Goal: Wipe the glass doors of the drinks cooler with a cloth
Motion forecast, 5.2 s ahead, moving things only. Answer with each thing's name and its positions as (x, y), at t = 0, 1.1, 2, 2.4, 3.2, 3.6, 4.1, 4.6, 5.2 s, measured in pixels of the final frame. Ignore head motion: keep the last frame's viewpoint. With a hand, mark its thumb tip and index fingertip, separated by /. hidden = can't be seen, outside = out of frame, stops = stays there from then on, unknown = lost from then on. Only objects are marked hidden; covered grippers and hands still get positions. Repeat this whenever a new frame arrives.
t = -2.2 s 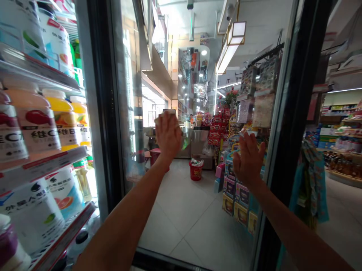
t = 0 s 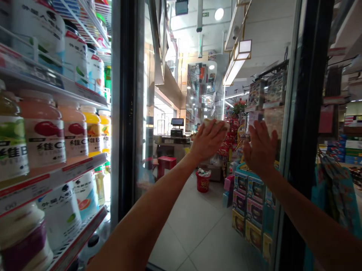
beige cleaning cloth: (212, 131) (163, 139) (195, 176) (194, 185) (193, 183) (170, 171) (159, 165) (154, 159) (159, 152)
left hand: (216, 139)/(222, 128) (174, 140)/(169, 130) (196, 188)/(201, 178) (199, 197)/(205, 187) (193, 195)/(199, 186) (180, 183)/(180, 172) (171, 169)/(164, 158) (164, 164)/(160, 154) (170, 155)/(164, 145)
right hand: (243, 142)/(248, 125) (243, 157)/(247, 140) (225, 176)/(225, 160) (214, 187)/(212, 172) (216, 187)/(213, 172) (226, 180)/(225, 165) (227, 182)/(226, 167) (240, 171)/(242, 155) (240, 171)/(241, 156)

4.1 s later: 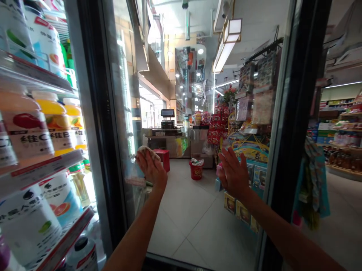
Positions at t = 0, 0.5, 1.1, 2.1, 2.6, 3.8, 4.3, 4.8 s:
beige cleaning cloth: (147, 157) (141, 152) (146, 143) (180, 136) (211, 139) (251, 125) (241, 122) (176, 108)
left hand: (161, 160)/(153, 150) (153, 156)/(147, 145) (158, 146)/(151, 136) (186, 146)/(188, 135) (207, 150)/(216, 140) (249, 136)/(261, 123) (243, 136)/(254, 125) (180, 113)/(174, 101)
right hand: (221, 169)/(219, 154) (234, 157)/(235, 140) (234, 157)/(235, 141) (235, 158)/(235, 143) (235, 149)/(238, 132) (277, 146)/(291, 123) (269, 144)/(281, 121) (264, 142)/(274, 121)

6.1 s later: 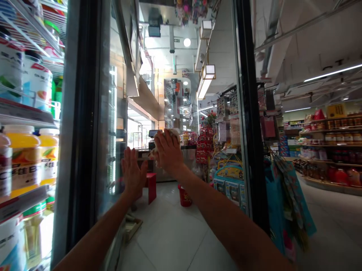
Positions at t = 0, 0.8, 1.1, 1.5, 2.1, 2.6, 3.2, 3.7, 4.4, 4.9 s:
beige cleaning cloth: (168, 141) (199, 127) (219, 118) (228, 116) (232, 126) (230, 148) (225, 167) (208, 177) (234, 191) (227, 197)
left hand: (147, 162)/(134, 149) (142, 162)/(130, 150) (142, 162)/(130, 150) (142, 162)/(131, 150) (168, 153)/(162, 139) (159, 170)/(154, 155) (155, 182)/(149, 168) stops
right hand: (157, 150)/(155, 136) (189, 135)/(187, 121) (208, 123)/(208, 110) (213, 123)/(212, 110) (218, 133)/(220, 118) (215, 158)/(215, 143) (211, 180)/(210, 167) (201, 193)/(198, 180) (217, 202)/(218, 188) (214, 208)/(213, 193)

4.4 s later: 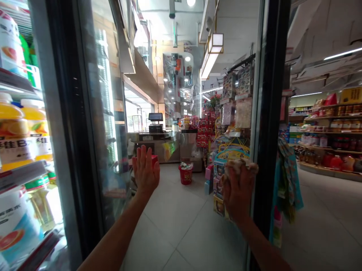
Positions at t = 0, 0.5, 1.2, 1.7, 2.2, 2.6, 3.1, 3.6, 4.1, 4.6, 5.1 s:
beige cleaning cloth: (240, 171) (232, 177) (204, 153) (206, 147) (232, 136) (217, 139) (202, 143) (190, 149) (187, 152) (165, 146) (146, 160)
left hand: (158, 162)/(151, 148) (158, 163)/(150, 149) (157, 175)/(152, 162) (157, 176)/(152, 162) (157, 176)/(152, 162) (157, 175)/(152, 162) (157, 175)/(152, 162) (157, 175)/(152, 162) (157, 175)/(152, 162) (157, 176)/(152, 163) (128, 161)/(119, 150)
right hand: (221, 181)/(223, 168) (217, 186)/(217, 173) (194, 171)/(193, 155) (196, 164)/(195, 150) (216, 150)/(219, 135) (207, 154)/(206, 140) (199, 158)/(194, 145) (191, 161)/(184, 149) (188, 164)/(180, 153) (170, 158)/(161, 146) (155, 170)/(144, 163)

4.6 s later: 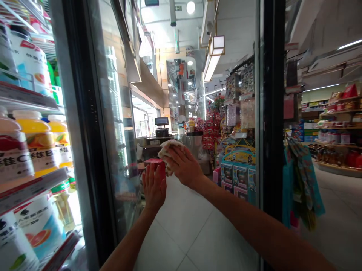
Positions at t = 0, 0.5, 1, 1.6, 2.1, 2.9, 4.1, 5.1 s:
beige cleaning cloth: (170, 151) (154, 165) (180, 145) (182, 154) (191, 153) (244, 130) (189, 156) (122, 188)
left hand: (164, 180)/(159, 167) (137, 166)/(129, 156) unknown
right hand: (176, 162)/(167, 151) (162, 174)/(151, 168) (183, 157)/(174, 146) (187, 164)/(178, 153) (194, 163)/(186, 153) (225, 146)/(228, 131) (216, 168)/(214, 154) (212, 175)/(210, 161)

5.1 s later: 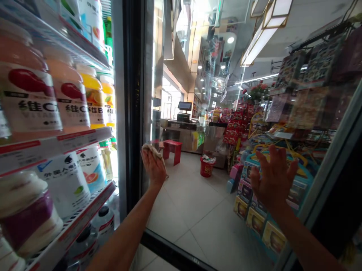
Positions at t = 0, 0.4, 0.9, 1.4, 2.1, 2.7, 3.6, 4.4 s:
beige cleaning cloth: (154, 157) (188, 144) (208, 151) (206, 151) (173, 130) (164, 123) (232, 159) (182, 154)
left hand: (163, 158)/(155, 147) (187, 152)/(186, 138) (201, 158)/(205, 143) (205, 158)/(210, 144) (180, 139)/(176, 126) (176, 129)/(171, 116) (230, 167)/(243, 155) (187, 164)/(186, 153)
right hand: (254, 169)/(257, 152) (253, 169)/(257, 152) (253, 167)/(255, 151) (254, 168)/(257, 152) (252, 151)/(255, 133) (253, 154)/(255, 136) (254, 155)/(256, 137) (255, 160)/(256, 142)

